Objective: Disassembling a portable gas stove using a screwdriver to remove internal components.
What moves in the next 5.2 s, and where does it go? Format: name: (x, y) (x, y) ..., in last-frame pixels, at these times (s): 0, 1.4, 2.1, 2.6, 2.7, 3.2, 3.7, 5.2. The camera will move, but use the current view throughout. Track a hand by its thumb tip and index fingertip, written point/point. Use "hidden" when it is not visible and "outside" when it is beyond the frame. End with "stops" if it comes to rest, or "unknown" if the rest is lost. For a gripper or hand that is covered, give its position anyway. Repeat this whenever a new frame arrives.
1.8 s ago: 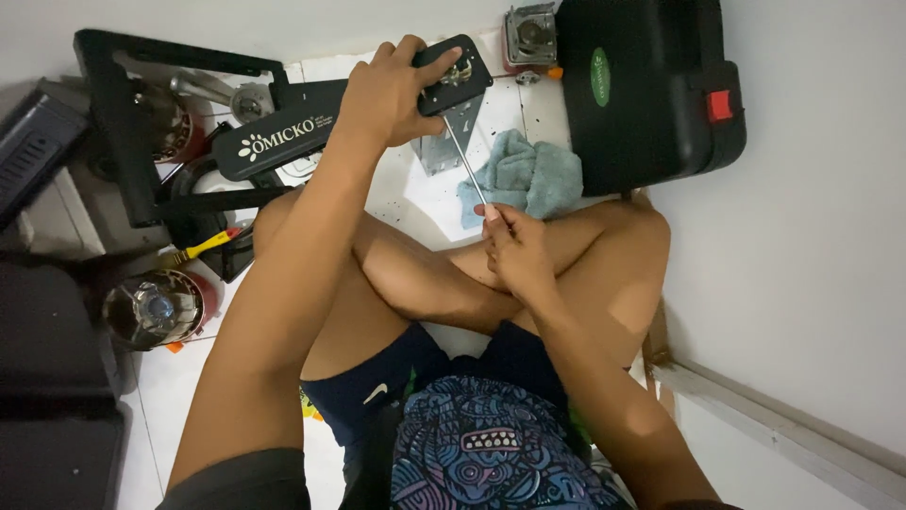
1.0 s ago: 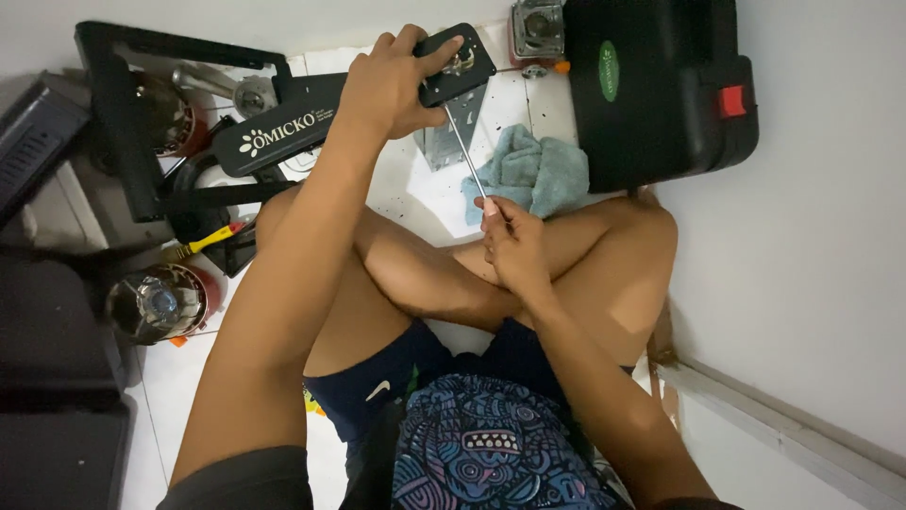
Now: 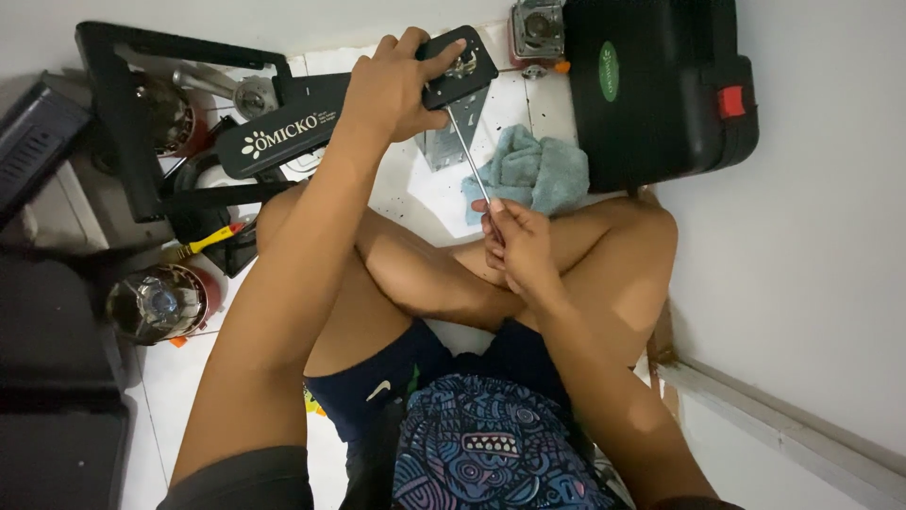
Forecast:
right hand: (497, 204)/(477, 206) (499, 201)/(492, 207) (485, 208)/(497, 209) (500, 208)/(486, 229) (499, 208)/(488, 226) (500, 214)/(510, 211) (505, 211)/(484, 230) (500, 216)/(476, 235)

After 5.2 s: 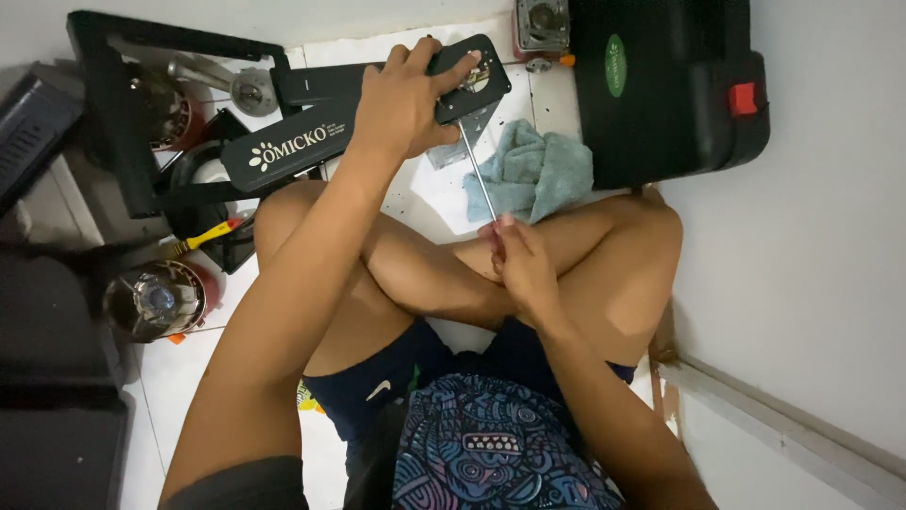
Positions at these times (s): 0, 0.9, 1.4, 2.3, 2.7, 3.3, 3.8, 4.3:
black OMICKO stove panel with attached metal tray: (364, 119) (360, 98) (361, 104) (382, 140) (373, 147) (379, 151) (386, 164) (390, 175)
red-handled screwdriver: (487, 200) (491, 181) (484, 177) (504, 209) (516, 201) (496, 211) (513, 217) (582, 199)
left hand: (448, 132)/(475, 54) (442, 113)/(474, 39) (435, 116)/(463, 43) (421, 142)/(451, 72) (407, 148)/(425, 82) (412, 162)/(443, 97) (442, 178)/(461, 111) (458, 200)/(484, 129)
right hand: (508, 219)/(483, 238) (496, 211)/(494, 209) (487, 206)/(490, 204) (520, 241)/(504, 236) (474, 255)/(507, 220) (464, 263)/(493, 223) (496, 261)/(512, 226) (584, 243)/(593, 210)

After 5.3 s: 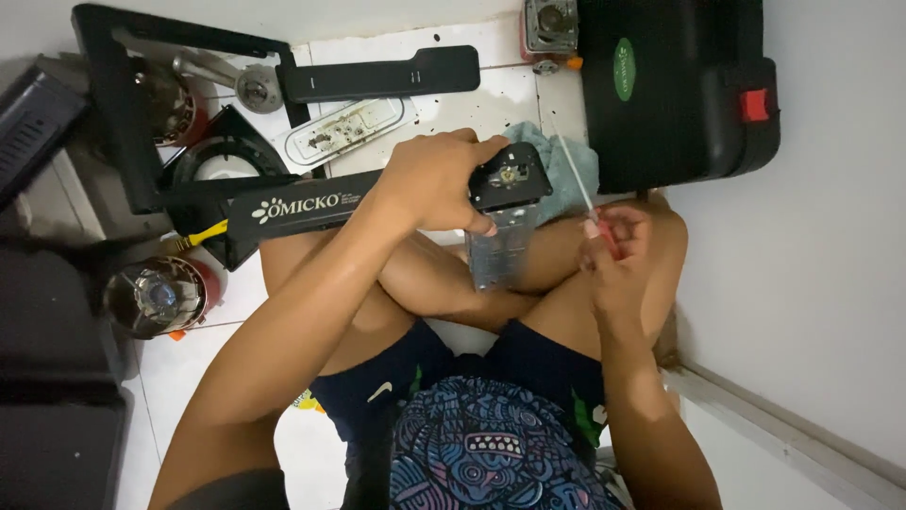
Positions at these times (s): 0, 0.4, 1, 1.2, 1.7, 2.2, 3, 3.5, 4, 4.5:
black OMICKO stove panel with attached metal tray: (396, 198) (407, 173) (402, 165) (401, 164) (400, 166) (402, 167) (399, 163) (395, 165) (392, 173) (388, 173)
red-handled screwdriver: (589, 201) (694, 229) (552, 252) (551, 255) (548, 254) (546, 252) (537, 232) (547, 230) (557, 240) (574, 222)
left hand: (489, 232)/(497, 145) (494, 203)/(510, 122) (490, 188)/(500, 119) (489, 186)/(499, 121) (486, 186)/(496, 122) (487, 185)/(493, 122) (492, 179)/(485, 126) (490, 175)/(480, 117) (488, 177)/(475, 114) (493, 182)/(481, 121)
right hand: (591, 227)/(612, 212) (738, 239)/(739, 224) (552, 281)/(547, 277) (553, 284)/(557, 293) (548, 285)/(552, 289) (543, 282)/(545, 281) (525, 248)/(535, 231) (534, 249)/(552, 231) (551, 237)/(560, 215) (598, 233)/(609, 265)

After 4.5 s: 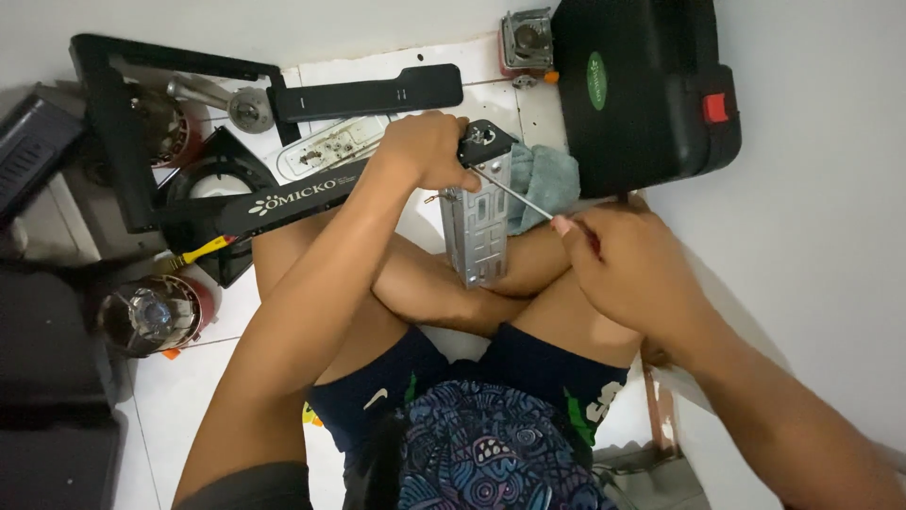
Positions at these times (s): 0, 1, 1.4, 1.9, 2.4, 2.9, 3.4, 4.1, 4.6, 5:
red-handled screwdriver: (546, 215) (545, 217) (543, 224) (542, 219) (544, 225) (543, 228) (550, 224) (545, 224) (544, 241) (537, 238)
right hand: (569, 224)/(581, 255) (562, 228)/(559, 221) (538, 227)/(573, 238) (557, 232)/(559, 221) (539, 226)/(572, 236) (553, 241)/(564, 218) (561, 229)/(581, 251) (570, 233)/(569, 228) (565, 262)/(575, 259) (563, 268)/(534, 231)

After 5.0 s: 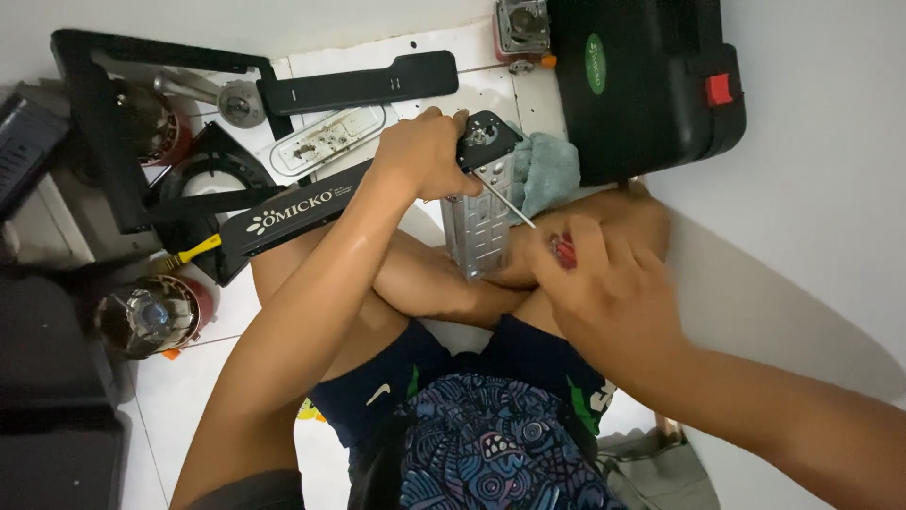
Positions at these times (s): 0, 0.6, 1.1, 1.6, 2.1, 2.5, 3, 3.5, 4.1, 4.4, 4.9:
black OMICKO stove panel with attached metal tray: (374, 188) (365, 188) (356, 191) (356, 193) (356, 196) (355, 200) (353, 197) (352, 201) (352, 201) (351, 203) (347, 192)
red-handled screwdriver: (537, 228) (544, 206) (533, 213) (531, 217) (535, 207) (535, 204) (536, 210) (538, 215) (532, 216) (537, 209) (537, 198)
left hand: (470, 192)/(459, 128) (460, 175)/(437, 113) (460, 175)/(427, 114) (468, 176)/(427, 117) (467, 176)/(427, 116) (465, 177)/(423, 116) (461, 180)/(428, 122) (463, 184)/(431, 123) (461, 185)/(428, 126) (460, 186)/(422, 126) (455, 173)/(411, 100)
right hand: (564, 258)/(534, 221) (562, 226)/(567, 213) (557, 233)/(551, 231) (552, 231)/(548, 231) (556, 219)/(552, 218) (555, 214)/(549, 237) (552, 223)/(564, 231) (547, 222)/(573, 234) (555, 225)/(553, 218) (558, 231)/(557, 217) (564, 212)/(554, 216)

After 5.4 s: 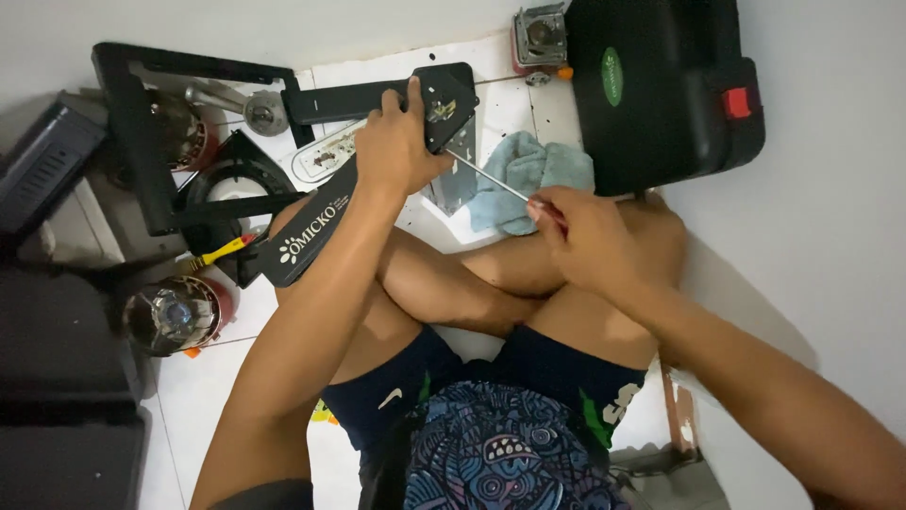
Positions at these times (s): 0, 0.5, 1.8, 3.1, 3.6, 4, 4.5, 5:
black OMICKO stove panel with attached metal tray: (368, 177) (369, 178) (365, 191) (360, 188) (358, 188) (357, 186) (397, 140) (395, 87)
red-handled screwdriver: (521, 195) (512, 205) (495, 245) (491, 222) (487, 217) (487, 213) (516, 168) (640, 102)
left hand: (443, 159)/(409, 77) (441, 156)/(406, 67) (434, 184)/(419, 103) (427, 158)/(395, 84) (425, 157)/(389, 83) (423, 157)/(387, 82) (430, 139)/(402, 112) (396, 73)/(384, 87)
right hand: (537, 215)/(533, 204) (529, 233)/(527, 210) (509, 259)/(501, 271) (507, 242)/(506, 223) (495, 241)/(499, 226) (502, 231)/(507, 218) (526, 195)/(545, 174) (665, 130)/(694, 126)

